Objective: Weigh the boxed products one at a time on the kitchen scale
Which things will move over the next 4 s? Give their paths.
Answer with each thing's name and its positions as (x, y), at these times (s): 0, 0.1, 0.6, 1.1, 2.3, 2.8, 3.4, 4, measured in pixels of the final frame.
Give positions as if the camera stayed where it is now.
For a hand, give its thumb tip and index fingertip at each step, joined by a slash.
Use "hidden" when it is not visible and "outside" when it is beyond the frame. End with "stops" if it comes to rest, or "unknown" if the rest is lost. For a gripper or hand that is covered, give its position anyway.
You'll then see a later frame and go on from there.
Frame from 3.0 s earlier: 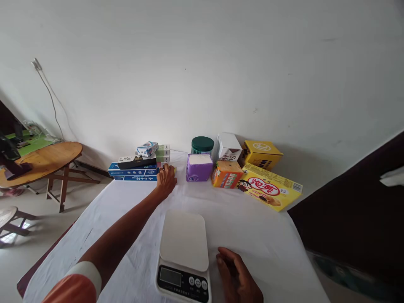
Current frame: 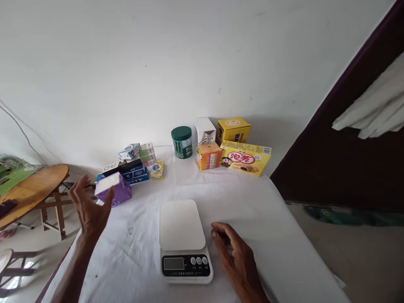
green lidded jar: (182, 142) (182, 142) (184, 141) (179, 157) (140, 197) (139, 185) (137, 182) (137, 182)
left hand: (116, 189)/(91, 175) (140, 178)/(121, 161) (193, 140)/(173, 127) (185, 161)/(166, 139) (149, 201)/(126, 167) (145, 183)/(129, 165) (191, 168)/(184, 147) (210, 164)/(201, 155)

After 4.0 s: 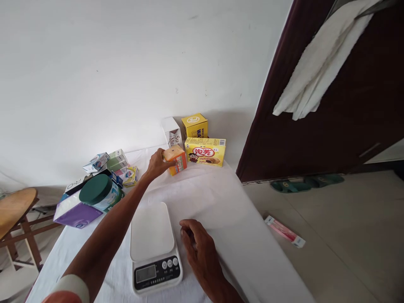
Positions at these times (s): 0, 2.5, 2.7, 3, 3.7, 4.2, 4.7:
small orange box: (175, 159) (71, 241) (59, 246) stops
flat yellow snack box: (205, 151) (205, 151) (205, 151) (205, 151) (194, 157) (142, 224) (140, 225)
left hand: (175, 163)/(167, 156) (64, 250)/(45, 235) (73, 222)/(41, 212) (184, 166)/(184, 144) (183, 165)/(180, 155) (134, 239)/(128, 226) (133, 235)/(127, 222)

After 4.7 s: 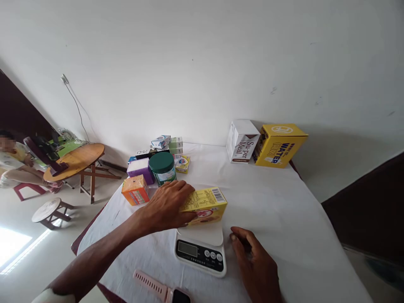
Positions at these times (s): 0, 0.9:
flat yellow snack box: (203, 206) (165, 191)
left hand: (197, 211)/(192, 198) (164, 196)/(162, 180)

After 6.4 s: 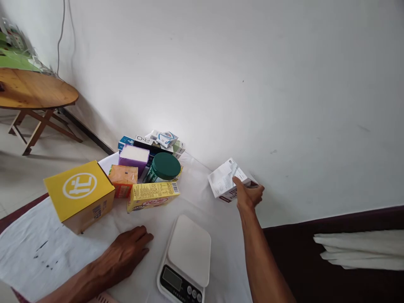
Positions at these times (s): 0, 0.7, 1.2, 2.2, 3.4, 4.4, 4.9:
white printed carton: (231, 180) (219, 246) (219, 250) (143, 223) (236, 258) (226, 239) (214, 165)
left hand: (143, 248)/(153, 243) (145, 249)/(150, 245) (131, 264)/(140, 259) (116, 282)/(122, 283) (145, 267)/(149, 264) (153, 247)/(157, 247) (153, 245)/(158, 247)
right hand: (233, 178)/(250, 180) (218, 277)/(249, 257) (225, 281)/(251, 258) (258, 267)/(263, 250) (237, 295)/(265, 261) (224, 264)/(234, 241) (213, 172)/(218, 173)

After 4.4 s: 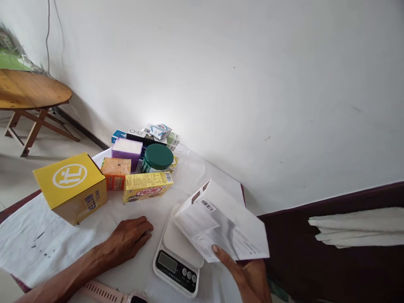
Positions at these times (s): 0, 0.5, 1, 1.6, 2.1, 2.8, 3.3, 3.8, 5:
green lidded jar: (157, 160) (157, 160) (157, 160) (157, 160) (157, 160) (157, 160) (157, 160) (157, 160) (184, 184)
flat yellow snack box: (147, 186) (147, 186) (147, 186) (146, 192) (189, 207) (206, 237) (240, 190) (219, 166) (219, 166)
white printed carton: (220, 224) (209, 155) (202, 154) stops
right hand: (215, 245)/(226, 224) (207, 161)/(213, 163) (194, 164)/(210, 162) (153, 200)/(159, 183) (195, 225)/(203, 212) (212, 260)/(219, 242) (238, 201)/(245, 204) (216, 167)/(218, 171) (177, 186)/(205, 169)

